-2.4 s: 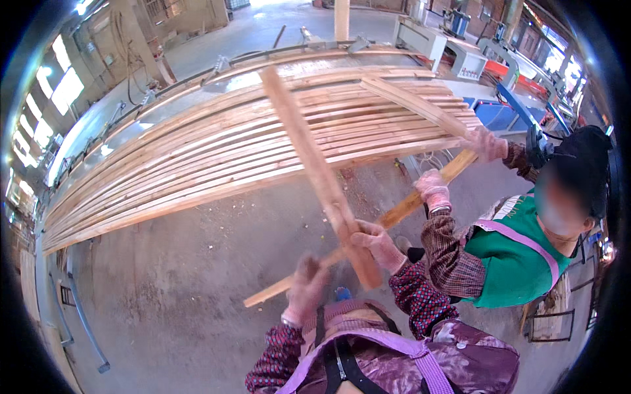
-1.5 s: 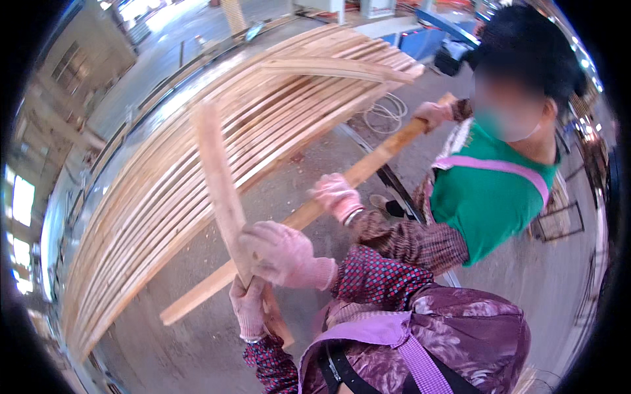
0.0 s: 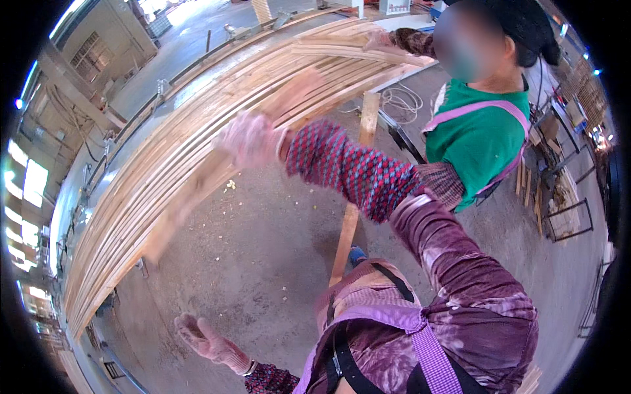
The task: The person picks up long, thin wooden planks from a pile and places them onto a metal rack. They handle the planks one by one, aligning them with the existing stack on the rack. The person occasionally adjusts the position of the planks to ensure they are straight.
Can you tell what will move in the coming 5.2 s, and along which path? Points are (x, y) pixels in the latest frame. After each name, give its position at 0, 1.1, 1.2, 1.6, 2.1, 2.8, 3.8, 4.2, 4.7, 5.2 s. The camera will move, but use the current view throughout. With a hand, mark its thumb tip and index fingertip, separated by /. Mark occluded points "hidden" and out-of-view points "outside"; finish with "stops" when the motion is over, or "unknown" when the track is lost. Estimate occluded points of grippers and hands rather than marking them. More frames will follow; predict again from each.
short wooden plank: (229, 160) (348, 50) (350, 53) (344, 48) hidden hidden hidden hidden hidden hidden
bundle of long thin wooden planks: (182, 172) (182, 172) (182, 172) (182, 172) (182, 172) (182, 172) (182, 172) (241, 169) (246, 213) (220, 227)
left hand: (199, 323)/(177, 321) (267, 311)/(253, 309) (267, 305)/(252, 304) (272, 283)/(258, 283) (262, 327)/(246, 326) outside outside (52, 301)/(41, 276) (66, 234)/(76, 247) (68, 222)/(81, 242)
right hand: (238, 151)/(236, 141) (358, 50)/(360, 45) (360, 52)/(361, 47) (341, 48)/(342, 37) (199, 121)/(181, 107) (104, 313)/(93, 287) (140, 89)/(159, 73) (145, 88)/(175, 58) (167, 105)/(209, 80) (172, 84)/(227, 77)

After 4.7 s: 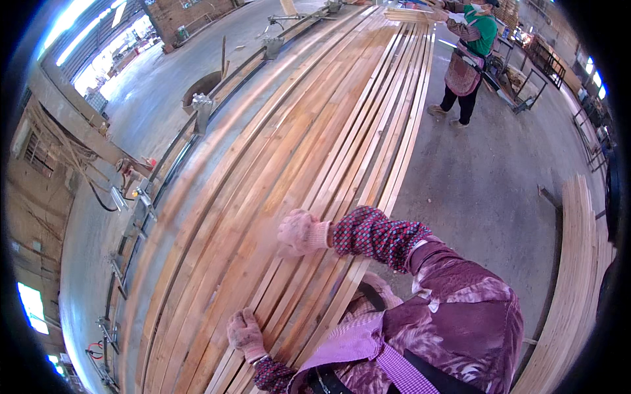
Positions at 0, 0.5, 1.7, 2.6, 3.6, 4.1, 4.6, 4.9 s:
bundle of long thin wooden planks: (306, 271) (301, 276) (328, 311) (318, 337) (313, 340) (314, 337) (319, 324) (321, 321)
left hand: (247, 309)/(243, 314) (251, 303)/(250, 310) (293, 304)/(289, 312) outside (273, 390)/outside (267, 382)/(261, 383) (250, 365)/(239, 366) (249, 357)/(243, 360)
right hand: (286, 253)/(292, 239) (282, 245)/(294, 233) (281, 255)/(270, 244) (306, 286)/(306, 276) (302, 284)/(302, 275) (300, 285)/(300, 276) (293, 288)/(298, 278) (254, 256)/(253, 255)

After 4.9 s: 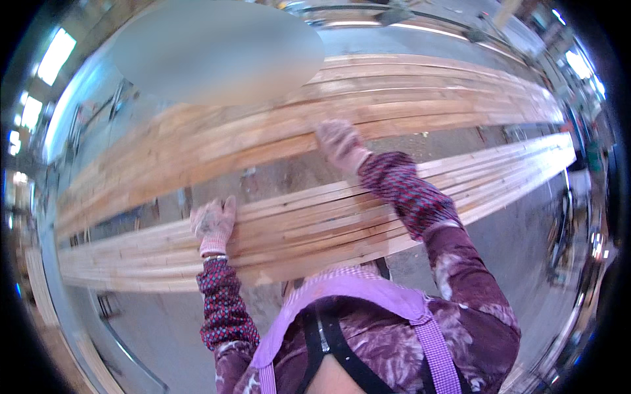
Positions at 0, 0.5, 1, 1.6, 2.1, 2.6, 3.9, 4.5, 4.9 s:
bundle of long thin wooden planks: (301, 234) (289, 229) stops
bundle of long thin wooden planks: hidden (313, 163) (314, 154) (264, 164) (235, 159) (225, 162) (227, 159) (240, 154) (233, 154)
left hand: (232, 204)/(220, 201) (264, 184)/(261, 156) (265, 180)/(250, 159) (269, 179)/(253, 158) (270, 169)/(257, 136) (273, 169)/(256, 127) stops
right hand: (335, 129)/(337, 127) (317, 131)/(323, 126) (312, 112)/(317, 111) (305, 92)/(307, 86) (297, 87)/(297, 76) (292, 90)/(294, 92) (270, 135)/(276, 124) (272, 123)/(271, 100) (271, 120)/(276, 112)

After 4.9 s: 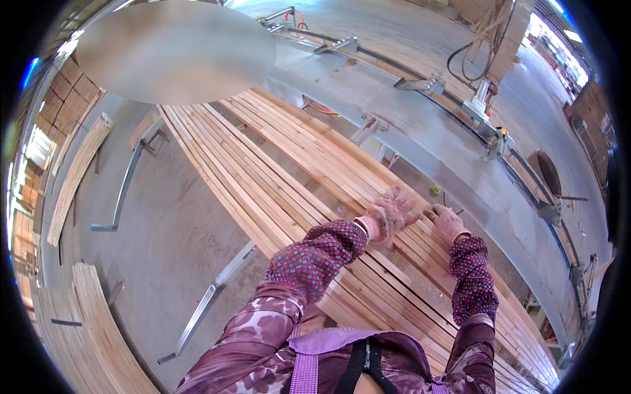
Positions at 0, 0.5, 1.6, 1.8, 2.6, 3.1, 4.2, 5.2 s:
bundle of long thin wooden planks: (380, 202) (379, 202) (434, 247) (434, 247) (430, 243) (432, 246) (409, 230) (418, 236)
left hand: (393, 247)/(417, 213) (392, 248)/(418, 212) (379, 241)/(408, 204) (379, 241)/(409, 204) (379, 238)/(407, 204) (378, 241)/(407, 202) (388, 247)/(415, 212) (390, 244)/(417, 212)
right hand: (426, 213)/(431, 208) (423, 218)/(432, 223) (409, 214)/(420, 216) (412, 216)/(420, 215) (410, 213)/(422, 214) (411, 213)/(420, 211) (415, 217)/(426, 216) (420, 217)/(429, 216)

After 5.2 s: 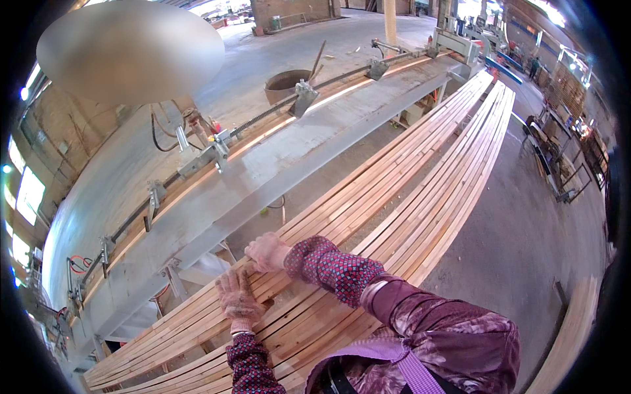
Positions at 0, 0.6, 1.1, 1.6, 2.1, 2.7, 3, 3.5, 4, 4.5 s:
bundle of long thin wooden planks: (268, 271) (269, 264) (269, 266) (262, 271) (248, 279) (245, 276) (246, 276) (271, 264) (265, 265) (264, 267)
left hand: (269, 301)/(243, 270) (272, 299)/(240, 268) (268, 297)/(244, 266) (275, 295)/(248, 263) (279, 289)/(251, 258) (279, 286)/(252, 254) (280, 285)/(253, 254) (274, 292)/(248, 260) (272, 293)/(247, 263) (277, 290)/(249, 260)
right hand: (251, 265)/(255, 255) (253, 264)/(255, 252) (254, 262)/(258, 251) (256, 253)/(259, 248) (251, 229)/(264, 226) (258, 239)/(268, 230) (259, 240)/(267, 230) (255, 246)/(261, 238) stops

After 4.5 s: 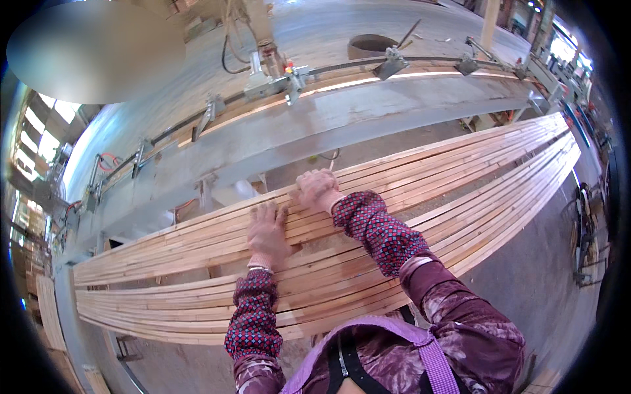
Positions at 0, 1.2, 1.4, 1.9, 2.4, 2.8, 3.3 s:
bundle of long thin wooden planks: (296, 217) (305, 210) (305, 209) (300, 211) (281, 215) (295, 205) (300, 208)
left hand: (300, 244)/(284, 205) (296, 241)/(284, 203) (298, 240)/(285, 202) (304, 238)/(290, 200) (308, 234)/(296, 196) stops
right hand: (292, 196)/(303, 185) (295, 192)/(305, 183) (295, 192)/(305, 182) (301, 187)/(310, 183) (307, 180)/(316, 175) stops

